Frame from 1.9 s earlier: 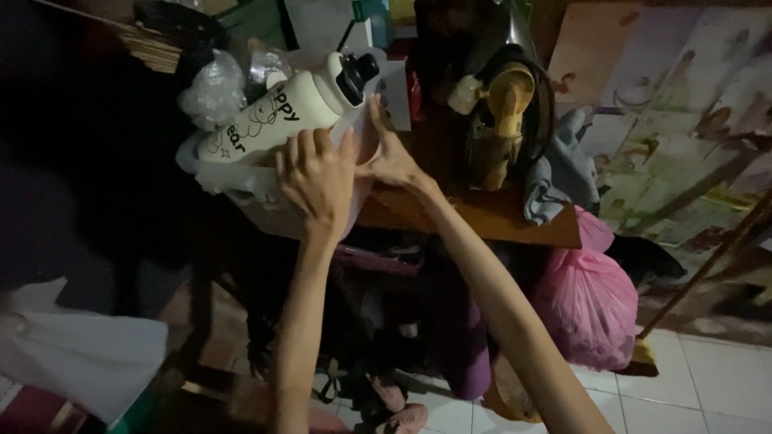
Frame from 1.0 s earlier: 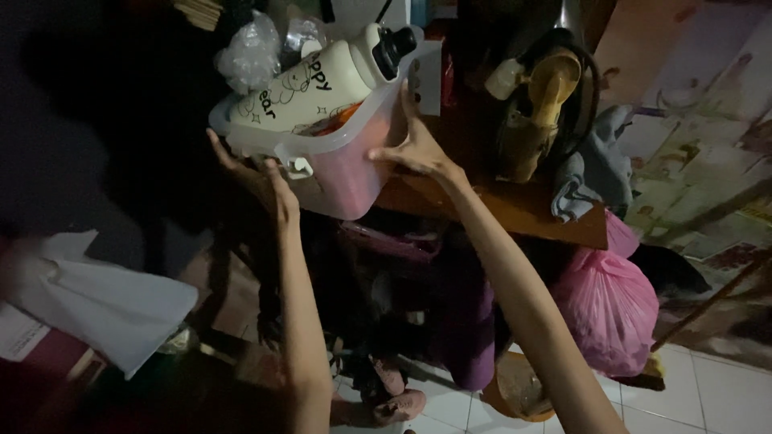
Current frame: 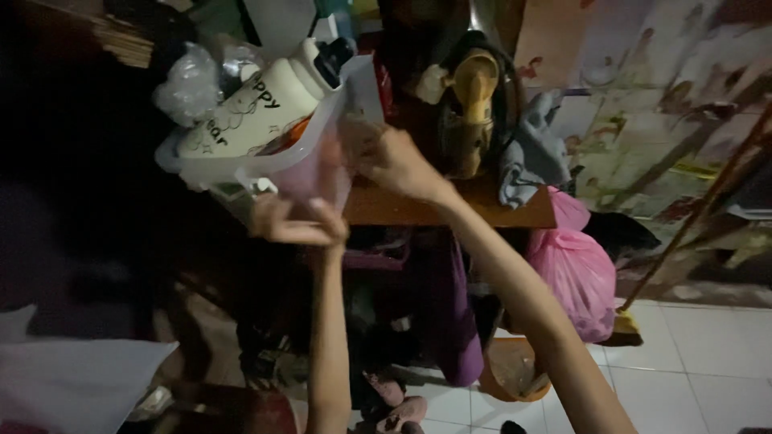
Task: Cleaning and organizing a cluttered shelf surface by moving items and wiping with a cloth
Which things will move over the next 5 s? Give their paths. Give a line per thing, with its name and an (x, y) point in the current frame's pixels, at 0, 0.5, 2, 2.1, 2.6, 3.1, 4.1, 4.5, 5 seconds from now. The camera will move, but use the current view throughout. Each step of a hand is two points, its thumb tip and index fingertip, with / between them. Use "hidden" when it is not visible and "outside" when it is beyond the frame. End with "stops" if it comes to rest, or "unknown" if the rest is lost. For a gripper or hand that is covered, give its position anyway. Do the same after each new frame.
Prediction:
clothes iron with yellow handle: (475, 94) (468, 81) (392, 76) (401, 75) stops
white spray bottle with green collar: hidden hidden (475, 71) (475, 71) (462, 89) (440, 123) (399, 125) (390, 123) (390, 123)
grey-blue cloth: (531, 154) (531, 154) (531, 154) (531, 154) (531, 154) (531, 154) (531, 154) (480, 151) (475, 124)
left hand: (326, 167)/(281, 150) (467, 147)/(433, 119) (400, 138)/(369, 108) (397, 131)/(376, 104) (403, 128)/(375, 98) (386, 135)/(388, 119) (412, 155)/(370, 137) (419, 154)/(404, 145) (418, 157)/(409, 150)
right hand: (349, 161)/(350, 107) (514, 83)/(497, 45) (423, 85)/(418, 74) (442, 76)/(436, 65) (454, 91)/(461, 73) (436, 130)/(425, 108) (557, 196)/(516, 162) (463, 172)/(463, 151) (451, 139)/(456, 125)

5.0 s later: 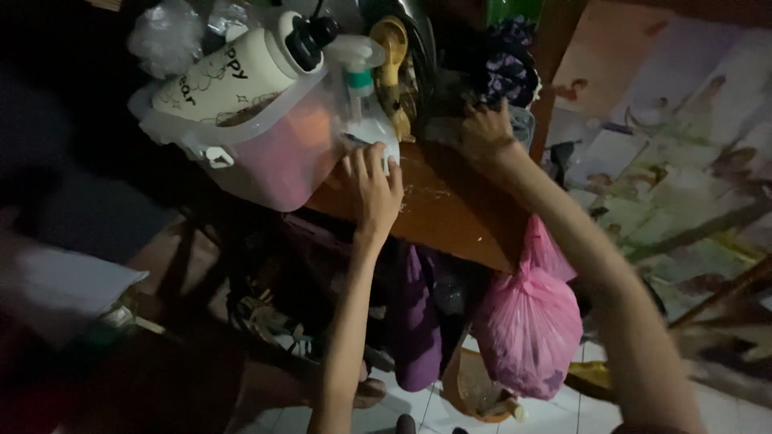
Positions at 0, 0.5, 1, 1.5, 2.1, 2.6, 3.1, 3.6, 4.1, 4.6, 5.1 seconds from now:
grey-blue cloth: (480, 130) (472, 204) (500, 119) (471, 194) (516, 138) (464, 183) (503, 144) (495, 151) (387, 192) (426, 201) (453, 128)
left hand: (392, 156)/(383, 146) (392, 153)/(387, 140) (387, 159)/(385, 150) (385, 160)/(384, 151) (397, 160)/(398, 157) (433, 163)/(435, 151) (527, 163)/(541, 136) (510, 184)/(517, 157) (395, 235)/(395, 198) (416, 230)/(436, 201) (480, 146)/(474, 112)
right hand: (453, 140)/(464, 125) (487, 229)/(472, 213) (469, 129)/(461, 98) (491, 203)/(502, 215) (514, 152)/(518, 154) (476, 220)/(485, 182) (495, 253)/(505, 236) (501, 253)/(503, 233) (510, 257)/(510, 231) (505, 255)/(513, 230) (501, 257)/(497, 232)

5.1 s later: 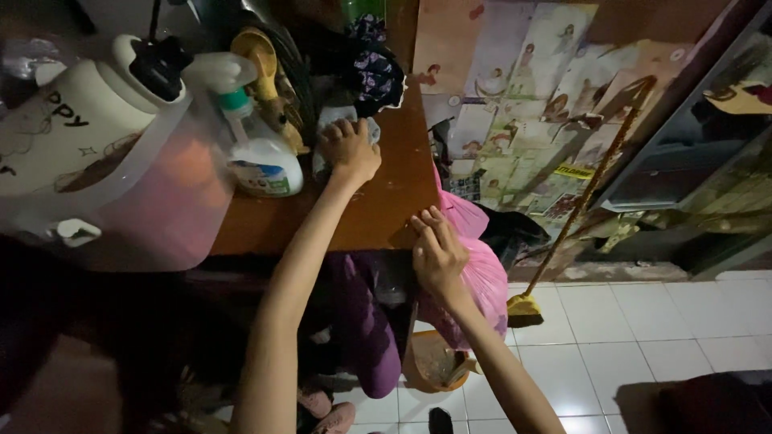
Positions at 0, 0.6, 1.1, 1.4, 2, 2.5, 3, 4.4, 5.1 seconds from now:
grey-blue cloth: (344, 135) (413, 117) (405, 147) (361, 207) (396, 155) (362, 200) (353, 141) (352, 145) (359, 150)
left hand: (374, 145)/(358, 116) (428, 140)/(430, 112) (411, 172)/(417, 143) (364, 243)/(370, 209) (412, 175)/(411, 147) (374, 230)/(375, 195) (376, 151)/(361, 119) (380, 130)/(354, 102) (390, 145)/(368, 118)
right hand: (427, 237)/(417, 216) (424, 240)/(419, 217) (426, 239)/(418, 217) (429, 238)/(419, 218) (429, 240)/(422, 218) (429, 235)/(422, 216) (400, 205)/(410, 186) (387, 203)/(405, 171) (385, 205)/(408, 175)

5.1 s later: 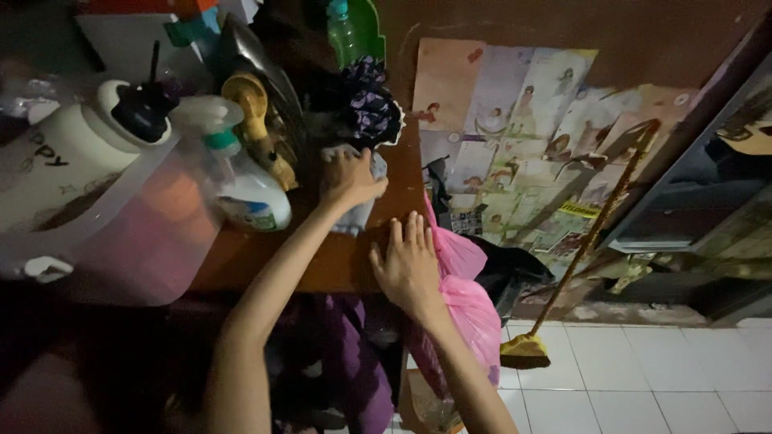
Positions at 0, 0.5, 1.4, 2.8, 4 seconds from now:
grey-blue cloth: (355, 187) (395, 170) (232, 284) (355, 186) (416, 158)
left hand: (386, 184)/(367, 155) (418, 177)/(414, 147) (251, 289)/(255, 257) (375, 171)/(356, 140) (432, 142)/(426, 111)
right hand: (374, 247)/(399, 217) (379, 249)/(402, 217) (390, 242)/(411, 213) (396, 249)/(411, 229) (507, 228)/(494, 220)

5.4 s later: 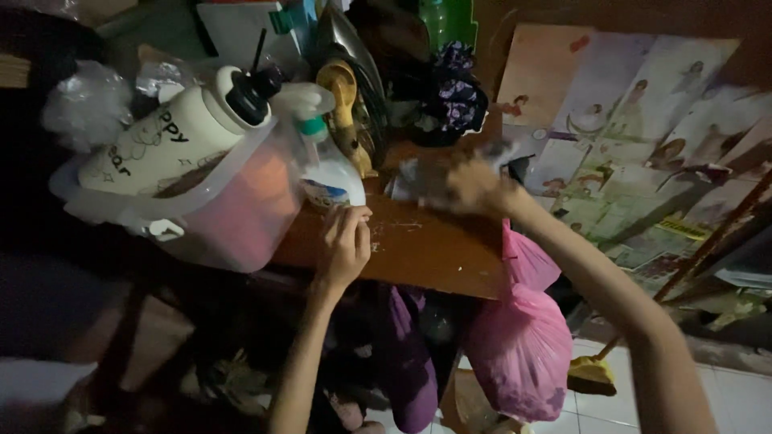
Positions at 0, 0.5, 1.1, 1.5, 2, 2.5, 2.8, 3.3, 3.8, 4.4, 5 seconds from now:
grey-blue cloth: (449, 178) (439, 236) (533, 130) (516, 133) (499, 111) (503, 118) (501, 115) (503, 109) (494, 145) (500, 139) (502, 119)
left hand: (361, 218)/(365, 211) (369, 213)/(373, 211) (462, 131)/(472, 119) (459, 136)/(468, 119) (460, 134)/(468, 123) (459, 137)/(469, 123) stops
right hand: (429, 204)/(442, 194) (436, 281)/(418, 251) (524, 132)/(517, 128) (518, 140)/(501, 125) (511, 111)/(500, 103) (501, 122)/(500, 101) (503, 120)/(502, 106) (512, 118)/(503, 107) (529, 139)/(504, 144) (512, 149)/(497, 145) (510, 128)/(506, 119)

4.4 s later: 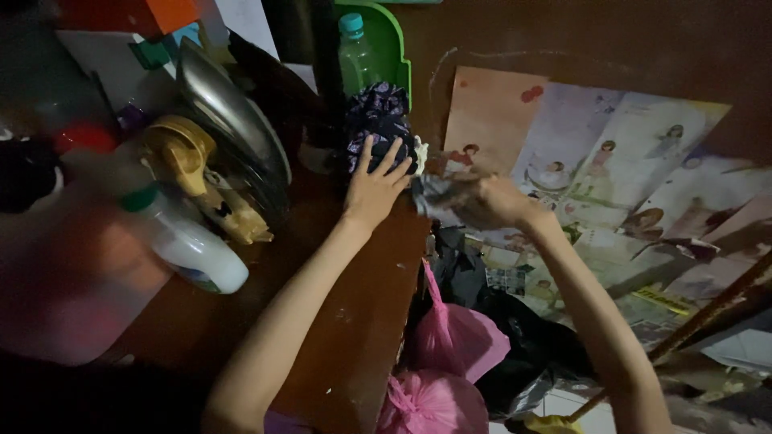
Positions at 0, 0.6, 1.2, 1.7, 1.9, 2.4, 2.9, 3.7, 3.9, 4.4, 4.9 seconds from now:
grey-blue cloth: (446, 197) (457, 169) (463, 168) (480, 178) (470, 191) (374, 270) (391, 215) (400, 220) (386, 256) (358, 351) (333, 326)
left hand: (395, 191)/(413, 173) (394, 190)/(412, 172) (398, 186)/(410, 175) (395, 182)/(405, 170) (404, 168)/(405, 170) (290, 300)/(294, 277) (265, 324)/(270, 312) (225, 320)/(218, 285) (227, 319)/(211, 283) (224, 315)/(205, 280) (212, 328)/(202, 289)
right hand: (461, 209)/(443, 204) (465, 180)/(462, 168) (478, 173)/(467, 165) (455, 187)/(446, 173) (442, 198)/(437, 170) (418, 277)/(387, 259) (361, 224)/(368, 218) (374, 214)/(367, 207) (362, 251)/(356, 245) (346, 366)/(328, 337) (342, 345)/(331, 329)

